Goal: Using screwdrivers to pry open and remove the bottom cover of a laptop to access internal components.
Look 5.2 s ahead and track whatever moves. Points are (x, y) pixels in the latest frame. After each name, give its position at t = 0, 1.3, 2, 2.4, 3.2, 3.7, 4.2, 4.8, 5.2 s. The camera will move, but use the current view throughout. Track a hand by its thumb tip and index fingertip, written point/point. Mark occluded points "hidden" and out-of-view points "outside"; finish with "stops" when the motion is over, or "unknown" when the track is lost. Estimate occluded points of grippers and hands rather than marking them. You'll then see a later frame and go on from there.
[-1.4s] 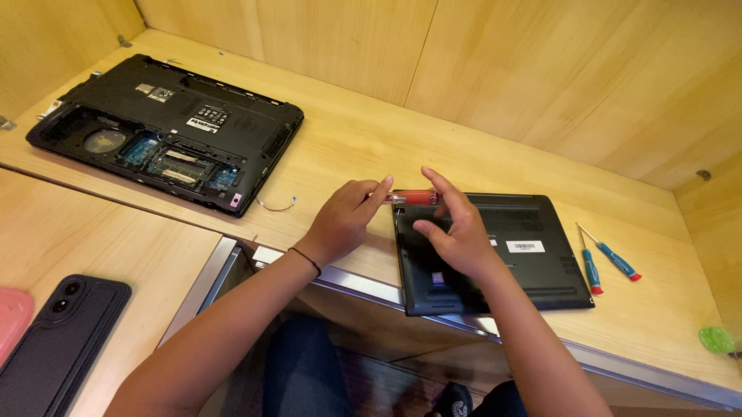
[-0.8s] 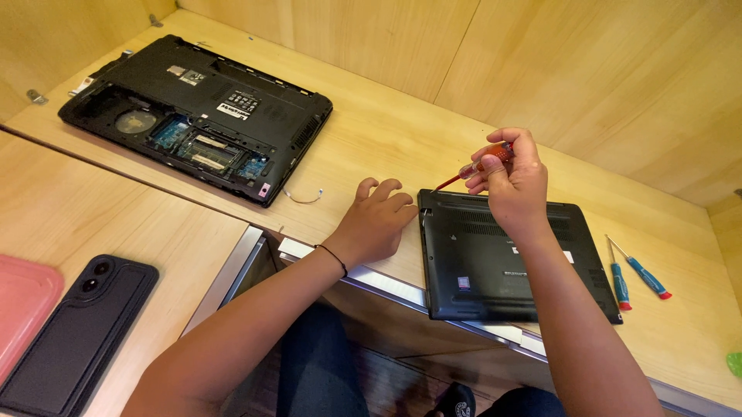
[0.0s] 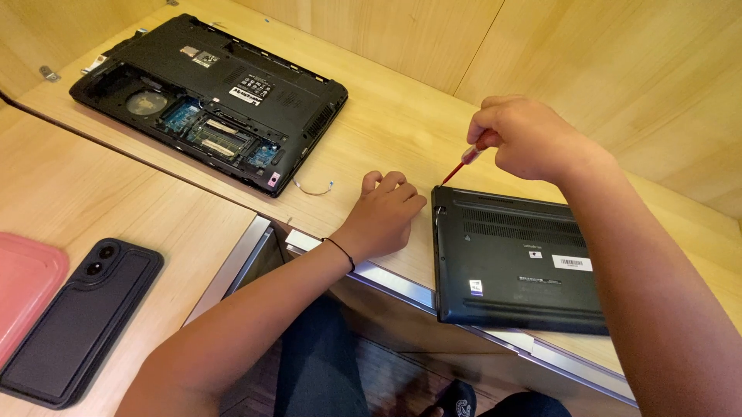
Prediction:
red-handled screwdriver: (473, 153) (454, 142) (451, 138) hidden hidden (445, 154) (446, 167) (578, 144) (664, 191)
left hand: (405, 212)/(418, 207) (475, 158)/(453, 150) (441, 165)/(453, 157) (465, 165)/(457, 162) (467, 164)/(462, 166) (458, 164)/(453, 156) (456, 152)/(446, 155) (458, 154)/(459, 151) (459, 184)/(461, 179)
right hand: (492, 139)/(482, 149) (470, 126)/(481, 118) (439, 153)/(463, 134) (460, 138)/(472, 138) (458, 132)/(472, 132) (453, 140)/(449, 141) (440, 123)/(462, 130) (605, 130)/(634, 112) (689, 185)/(710, 166)

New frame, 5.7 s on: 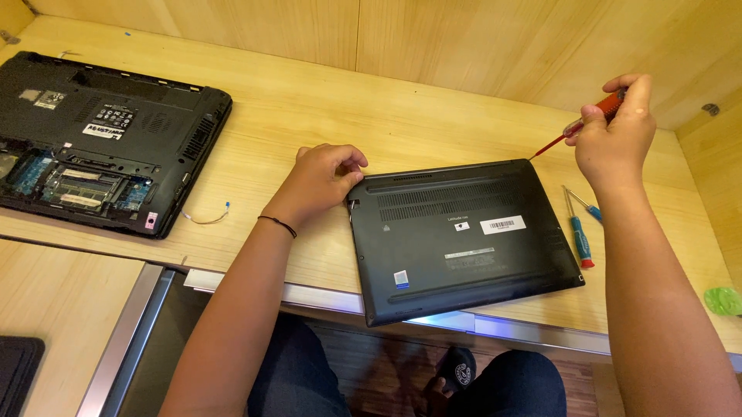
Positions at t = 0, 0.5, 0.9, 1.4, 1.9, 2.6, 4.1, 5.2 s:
red-handled screwdriver: (576, 127) (579, 127) (575, 127) (566, 126) (567, 122) (570, 126) (560, 124) (485, 145)
right hand: (596, 112)/(608, 93) (595, 111)/(608, 94) (590, 115)/(597, 97) (590, 104)/(573, 114) (611, 115)/(558, 93) (600, 116)/(547, 98) (580, 106)/(557, 104) (488, 127)/(484, 123)

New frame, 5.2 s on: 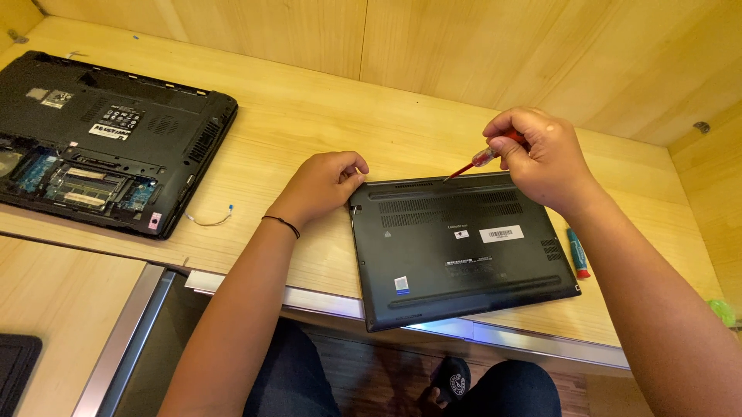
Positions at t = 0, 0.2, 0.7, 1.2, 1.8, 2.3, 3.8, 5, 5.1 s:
red-handled screwdriver: (486, 155) (485, 155) (483, 154) (483, 151) (460, 153) (466, 152) (459, 149) (482, 154) (482, 152)
left hand: (358, 179)/(364, 174) (358, 180)/(364, 175) (357, 179)/(364, 175) (360, 178)/(364, 179) (355, 181)/(362, 176) (428, 166)/(447, 143) (468, 159)/(475, 153) (451, 155)/(457, 151) (450, 156)/(457, 153)
right hand: (490, 138)/(485, 134) (494, 135)/(488, 135) (487, 134)/(482, 139) (496, 132)/(485, 140) (469, 149)/(452, 148) (470, 149)/(461, 132) (469, 149)/(468, 133) (485, 141)/(485, 138) (485, 140)/(484, 137)

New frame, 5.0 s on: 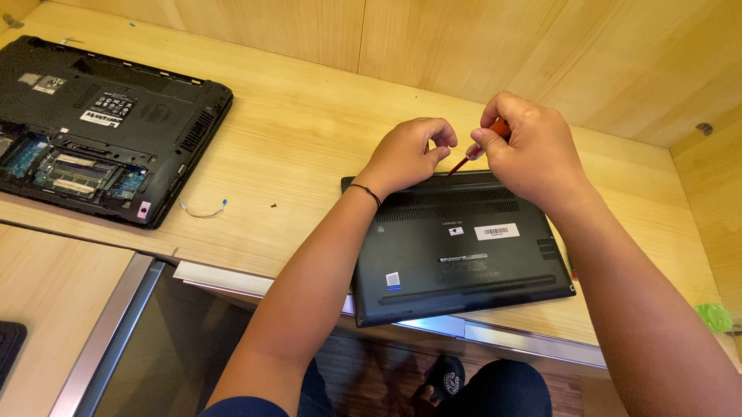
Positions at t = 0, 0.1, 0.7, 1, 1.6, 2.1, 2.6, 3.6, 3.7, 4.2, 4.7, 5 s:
red-handled screwdriver: (477, 149) (475, 147) (470, 144) (474, 146) (570, 167) (676, 216) (638, 222) (611, 217) stops
teal precision screwdriver with red cap: (592, 229) (592, 229) (592, 229) (592, 229) (592, 229) (592, 229) (592, 229) (608, 220) (606, 221) (610, 216) (492, 181) (486, 186)
left hand: (445, 150)/(451, 146) (444, 152)/(451, 148) (442, 155)/(449, 151) (433, 175)/(444, 168) (432, 173)/(436, 181) (436, 178)/(436, 181) (435, 180)/(435, 174) (428, 177)/(438, 178) (425, 176)/(437, 180) (416, 178)/(429, 186) (432, 177)/(435, 183) (433, 175)/(436, 181)
right hand: (479, 136)/(479, 133) (480, 135)/(478, 132) (481, 130)/(480, 129) (483, 129)/(482, 128) (604, 148)/(609, 151) (693, 218)/(701, 227) (623, 221)/(620, 214) (609, 229)/(614, 218) (615, 231)/(615, 225) (616, 227)/(621, 219) (495, 187)/(495, 180) (490, 190)/(490, 184)

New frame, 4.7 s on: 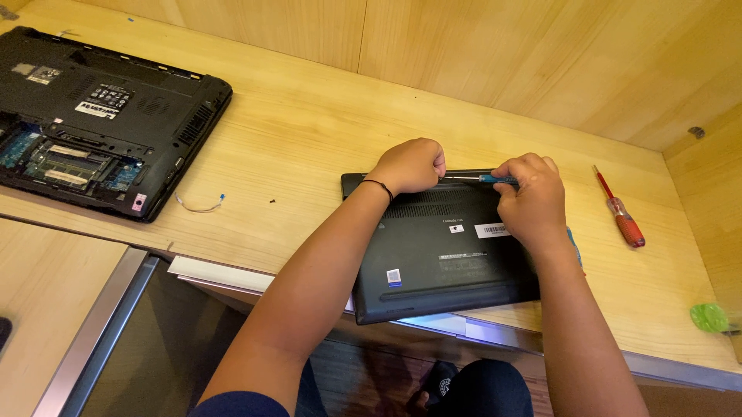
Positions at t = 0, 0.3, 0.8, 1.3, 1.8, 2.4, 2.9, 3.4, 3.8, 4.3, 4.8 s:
red-handled screwdriver: (617, 208) (617, 208) (617, 208) (617, 208) (617, 208) (617, 208) (617, 208) (628, 211) (586, 148) (512, 137) (537, 123)
teal precision screwdriver with red cap: (494, 178) (488, 184) (489, 187) (488, 187) (489, 187) (500, 178) (592, 184) (609, 216) stops
left hand: (433, 175)/(436, 181) (434, 172)/(437, 178) (435, 176)/(437, 180) (435, 174)/(437, 178) (442, 175)/(436, 178) (436, 171)/(436, 177) (426, 170)/(439, 176) (424, 168)/(438, 175) (440, 140)/(452, 146) (466, 151)/(477, 157) (474, 151)/(488, 140)
right hand: (496, 186)/(496, 178) (490, 189)/(491, 183) (492, 193)/(493, 189) (490, 193)/(492, 187) (492, 196)/(496, 187) (500, 188)/(504, 178) (594, 190)/(597, 184) (628, 225)/(640, 225) (584, 124)/(608, 118) (508, 123)/(517, 103) (505, 124)/(515, 100)

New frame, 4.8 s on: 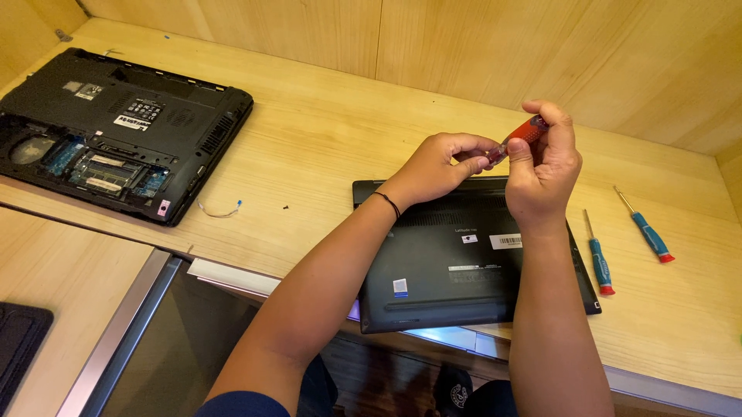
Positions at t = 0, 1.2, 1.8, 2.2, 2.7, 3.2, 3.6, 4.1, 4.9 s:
red-handled screwdriver: (504, 148) (525, 118) (530, 122) (525, 126) (527, 128) (522, 126) stops
left hand: (488, 160)/(503, 149) (488, 154)/(501, 136) (489, 160)/(491, 141) (490, 158)/(493, 138) (485, 162)/(488, 149) (489, 158)/(497, 144) stops
right hand: (518, 133)/(529, 108) (506, 121)/(502, 79) (479, 132)/(510, 90) (475, 135)/(507, 97) (486, 137)/(520, 92) (490, 133)/(527, 87) stops

